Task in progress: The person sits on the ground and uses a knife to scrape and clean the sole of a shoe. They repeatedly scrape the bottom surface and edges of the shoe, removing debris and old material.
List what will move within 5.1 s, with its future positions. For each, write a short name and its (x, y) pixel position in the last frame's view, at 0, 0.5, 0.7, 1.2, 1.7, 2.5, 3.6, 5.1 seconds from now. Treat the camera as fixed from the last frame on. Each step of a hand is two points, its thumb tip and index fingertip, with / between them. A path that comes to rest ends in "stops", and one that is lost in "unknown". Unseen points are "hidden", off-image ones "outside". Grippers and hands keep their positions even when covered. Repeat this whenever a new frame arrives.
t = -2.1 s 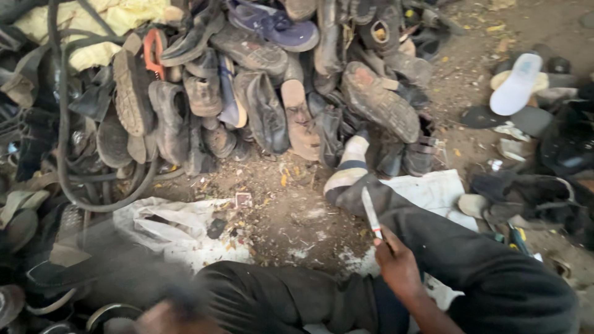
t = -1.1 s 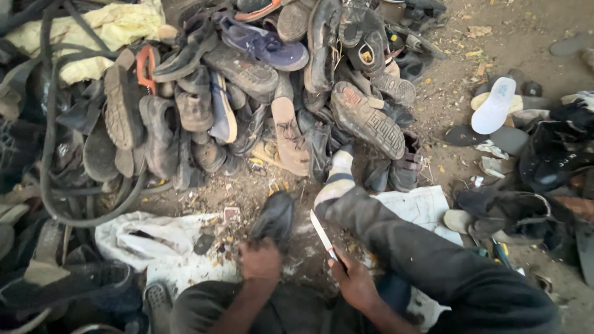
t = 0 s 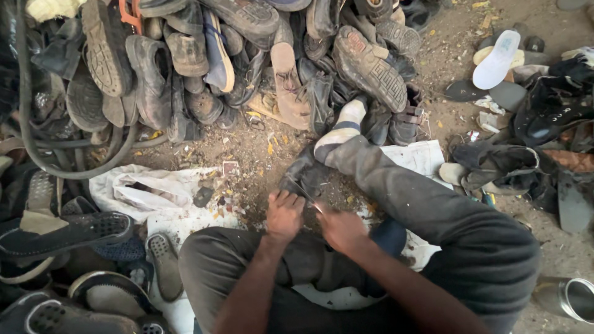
knife with red and white handle: (312, 202) (316, 214) (310, 206) (314, 208) (332, 241) (347, 245) (342, 216) (321, 207)
black leather shoe: (302, 178) (303, 180) (302, 176) (304, 173) (317, 183) (339, 190) (345, 189) (319, 183)
left hand: (301, 210)/(302, 205) (301, 211)/(303, 206) (300, 209)/(301, 206) (299, 200)/(295, 195) (321, 203)/(318, 200) (336, 199)/(335, 197) (335, 210)/(330, 204) (312, 186)/(307, 187)
right hand: (321, 222)/(320, 208) (327, 230)/(325, 219) (323, 231)/(324, 218) (314, 223)/(313, 216) (327, 241)/(328, 231) (344, 248)/(344, 244) (338, 224)/(338, 218) (325, 220)/(324, 214)

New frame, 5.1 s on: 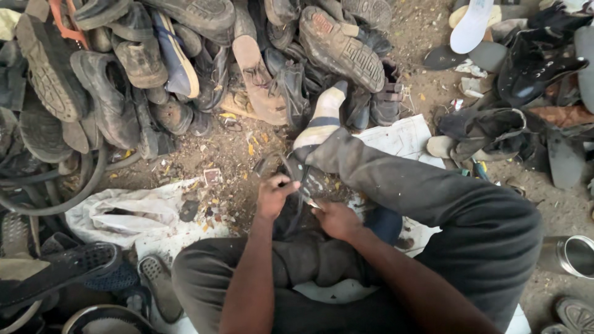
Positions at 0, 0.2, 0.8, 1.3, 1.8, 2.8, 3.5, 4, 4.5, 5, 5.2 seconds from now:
knife with red and white handle: (310, 201) (308, 226) (308, 254) (337, 234) (338, 250) (310, 198) (300, 218) (320, 236) (317, 235) (334, 226) (319, 210)
black leather shoe: (303, 184) (296, 187) (290, 189) (312, 188) (325, 192) (302, 200) (298, 207) (305, 218) (312, 215) (306, 212) (310, 214)
left hand: (297, 183)/(292, 184) (287, 181)/(285, 186) (300, 190)/(277, 188) (327, 200)/(316, 214) (325, 206)/(327, 213) (288, 183)/(280, 189) (269, 194)/(262, 200) (276, 238)/(270, 241) (277, 254)/(273, 257) (243, 213)/(225, 216) (283, 184)/(264, 180)
right hand: (316, 214)/(314, 208) (317, 238)/(315, 231) (315, 270)/(317, 267) (341, 261)/(341, 250) (333, 266)/(338, 255) (312, 208)/(308, 195) (315, 234)/(311, 225) (328, 242)/(317, 228) (328, 247)/(320, 239) (341, 237)/(337, 226) (332, 226)/(328, 216)

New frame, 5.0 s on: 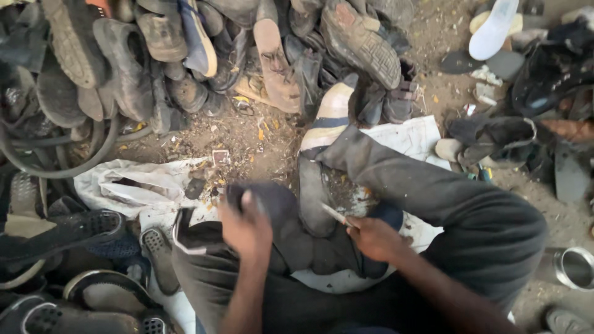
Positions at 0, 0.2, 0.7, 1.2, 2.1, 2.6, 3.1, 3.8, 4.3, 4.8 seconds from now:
knife with red and white handle: (338, 216) (324, 200) (324, 209) (342, 184) (333, 183) (322, 179) (342, 176) (323, 194) (312, 193) (302, 195)
tan lace-up shoe: (277, 67) (277, 67) (277, 67) (277, 67) (287, 67) (263, 175) (282, 191) (298, 161) (292, 161) (293, 162)
left hand: (252, 193)/(234, 194) (292, 171)/(273, 166) (267, 153)/(261, 161) (312, 172)/(287, 169) (292, 107)/(279, 105) (282, 196)/(282, 197) (268, 187)/(258, 189) (302, 172)/(293, 173) (288, 171)/(276, 175) (290, 177)/(285, 183)
right hand: (344, 227)/(340, 217) (336, 217)/(333, 207) (337, 229)/(333, 213) (352, 206)/(351, 191) (339, 199)/(339, 189) (331, 200)/(332, 188) (351, 201)/(352, 184) (335, 223)/(336, 208) (315, 201)/(315, 193) (302, 201)/(301, 193)

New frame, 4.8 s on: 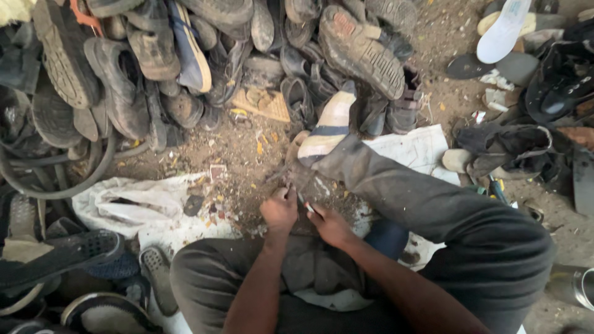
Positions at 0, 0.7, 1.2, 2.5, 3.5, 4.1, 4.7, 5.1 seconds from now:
knife with red and white handle: (307, 205) (312, 200) (299, 194) (305, 219) (319, 215) (323, 194) (361, 163) (335, 187)
left hand: (294, 187)/(289, 193) (291, 184)/(276, 170) (277, 178)/(277, 174) (295, 185)/(296, 169) (302, 196)/(302, 190) (300, 194)/(294, 198) (239, 248)/(228, 236) (303, 101)/(303, 95)
right hand: (307, 211)/(306, 203) (318, 219)/(320, 216) (298, 203)/(301, 201) (306, 227)/(311, 224) (320, 226)/(320, 218) (329, 217)/(334, 216) (356, 190)/(353, 194) (341, 208)/(342, 208)

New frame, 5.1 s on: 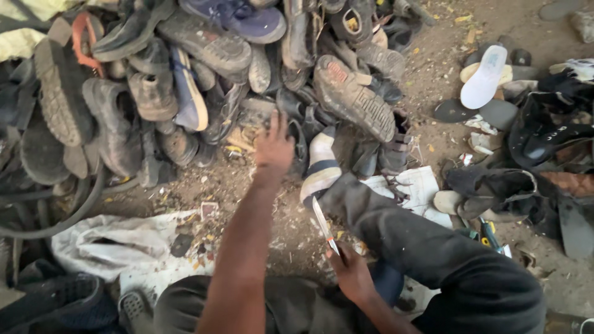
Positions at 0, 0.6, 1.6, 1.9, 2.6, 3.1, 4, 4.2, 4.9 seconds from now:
knife with red and white handle: (325, 229) (323, 220) (298, 239) (301, 249) (307, 254) (317, 260) (315, 258) (321, 275) (317, 261)
small black shoe: (295, 148) (295, 218) (286, 224) (287, 224) (294, 228) (303, 232) (316, 240) (318, 238) (327, 236)
left hand: (292, 143)/(291, 136) (298, 241)/(297, 231) (286, 247)/(284, 243) (285, 244)/(282, 241) (294, 238)/(292, 237) (309, 240)/(311, 237) (316, 249)/(318, 240) (313, 253)/(316, 246) (330, 232)/(323, 226)
right hand: (331, 251)/(331, 251) (328, 248)/(324, 250) (313, 265)/(318, 262) (313, 270)/(315, 263) (310, 258)/(313, 260) (319, 272)/(319, 268) (314, 264)/(310, 274) (319, 278)/(317, 293) (310, 262)/(306, 268)

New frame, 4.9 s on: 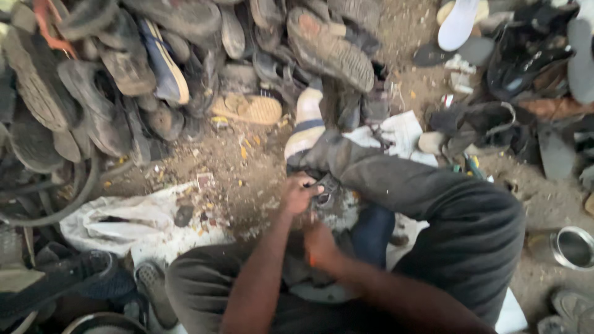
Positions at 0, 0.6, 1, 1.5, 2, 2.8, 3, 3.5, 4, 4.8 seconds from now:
knife with red and white handle: (313, 221) (315, 198) (312, 202) (306, 234) (315, 235) (317, 206) (316, 218) (322, 218) (307, 272) (308, 186)
small black shoe: (317, 190) (284, 192) (285, 191) (288, 194) (294, 183) (301, 182) (301, 187) (309, 185) (306, 192) (302, 199)
left hand: (322, 190)/(315, 186) (301, 176)/(292, 180) (297, 180)/(292, 189) (274, 186)/(275, 184) (299, 204)/(292, 187) (307, 188)/(300, 189) (306, 187)/(302, 183) (304, 188)/(305, 184) (293, 183)/(300, 170) (299, 189)/(288, 183)
right hand: (306, 223)/(303, 228) (315, 205)/(322, 202) (318, 212)/(326, 216) (307, 236)/(305, 222) (326, 259)/(325, 253) (321, 225)/(320, 219) (319, 229)/(320, 230) (324, 232)/(326, 229) (304, 243)/(306, 237) (320, 199)/(314, 184)

